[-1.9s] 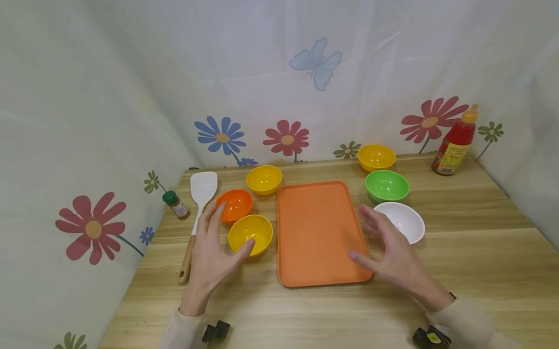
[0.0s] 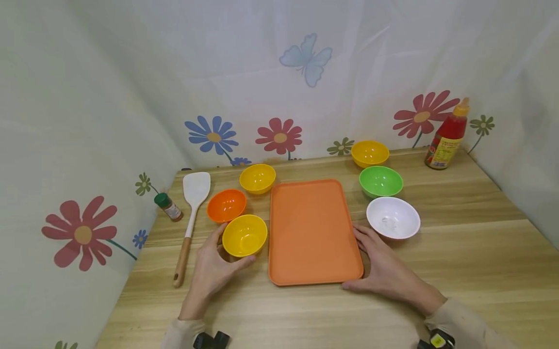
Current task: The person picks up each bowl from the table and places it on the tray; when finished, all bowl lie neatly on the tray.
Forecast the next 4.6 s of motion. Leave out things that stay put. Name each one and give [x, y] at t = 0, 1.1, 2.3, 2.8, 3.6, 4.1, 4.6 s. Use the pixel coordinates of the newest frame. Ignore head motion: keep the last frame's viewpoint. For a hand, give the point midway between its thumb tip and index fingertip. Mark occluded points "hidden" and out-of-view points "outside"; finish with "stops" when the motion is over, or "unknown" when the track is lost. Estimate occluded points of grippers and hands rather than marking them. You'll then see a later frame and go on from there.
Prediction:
yellow plastic bowl: [245, 237] [263, 207] [316, 163] [328, 174] [328, 181] stops
left hand: [238, 237] [254, 208] [306, 164] [318, 174] [318, 182] [306, 165] [261, 157]

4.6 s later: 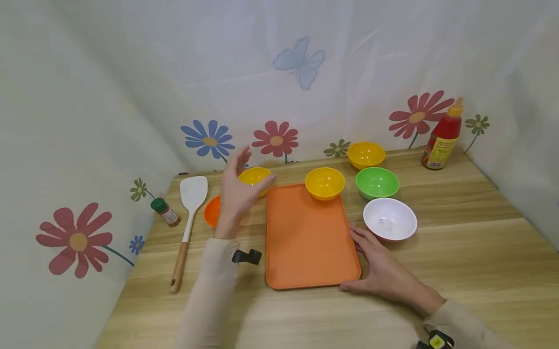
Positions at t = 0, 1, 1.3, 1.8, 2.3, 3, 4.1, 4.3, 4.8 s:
orange plastic bowl: [213, 211] [213, 211] [222, 212] [222, 211] [218, 206] [241, 189] [283, 186] stops
left hand: [257, 161] [216, 199] [218, 206] [218, 208] [216, 203] [237, 188] [277, 187] stops

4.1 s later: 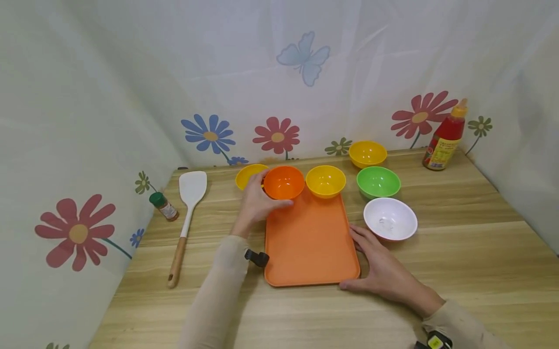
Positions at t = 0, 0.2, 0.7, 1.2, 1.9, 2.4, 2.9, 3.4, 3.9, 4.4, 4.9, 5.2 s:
yellow plastic bowl: [250, 176] [250, 176] [250, 176] [250, 176] [250, 176] [250, 176] [250, 176] [244, 178] [245, 176] [244, 178] [238, 168] [240, 162]
left hand: [277, 184] [279, 185] [278, 187] [275, 185] [261, 170] [239, 164] [234, 173] [236, 177] [236, 177] [238, 179] [233, 170] [235, 162]

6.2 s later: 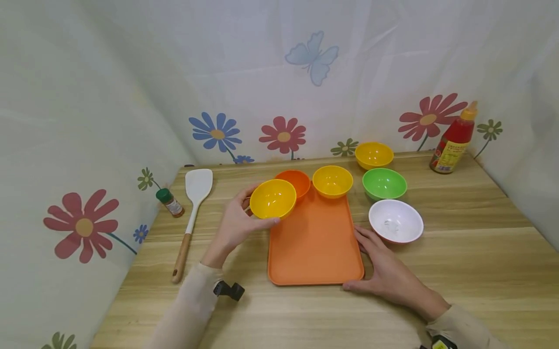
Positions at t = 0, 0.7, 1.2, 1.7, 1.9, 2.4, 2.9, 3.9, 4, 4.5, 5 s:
yellow plastic bowl: [273, 200] [283, 218] stops
left hand: [265, 199] [276, 215] [276, 217] [271, 216] [266, 218] [262, 236] [271, 254] unknown
right hand: [339, 254] [339, 254] [340, 254] [340, 254] [339, 254] [339, 254] [339, 254] [391, 212] [394, 211] [390, 218] [390, 220]

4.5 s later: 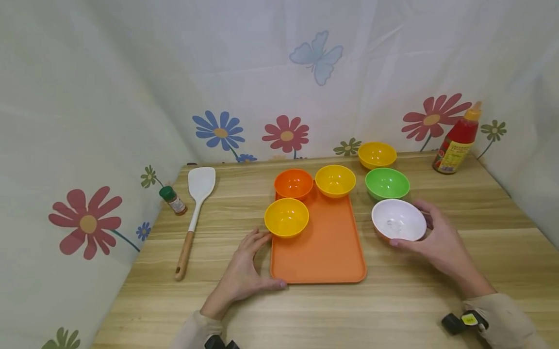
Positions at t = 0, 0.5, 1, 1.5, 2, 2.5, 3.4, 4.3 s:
white bowl with red outside: [399, 220] [399, 221] [387, 217] [364, 203] [346, 207] [338, 215] stops
right hand: [393, 218] [393, 220] [383, 217] [360, 203] [342, 207] [334, 215] [337, 212] [376, 162]

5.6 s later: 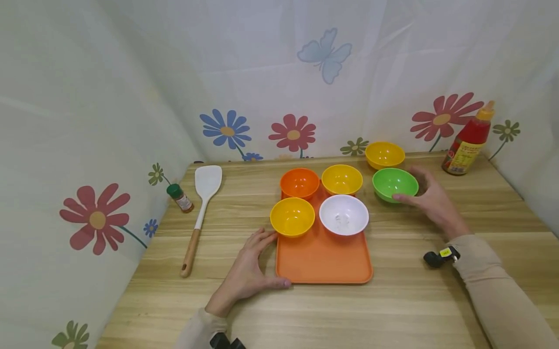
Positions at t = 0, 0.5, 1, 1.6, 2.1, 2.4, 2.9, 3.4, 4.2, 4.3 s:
green plastic bowl: [395, 185] [395, 185] [398, 184] [393, 174] [379, 169] [362, 178] [338, 196] [314, 227] [301, 256] [301, 257]
right hand: [394, 179] [392, 183] [392, 182] [390, 172] [375, 171] [360, 180] [336, 197] [313, 226] [300, 255] [299, 255]

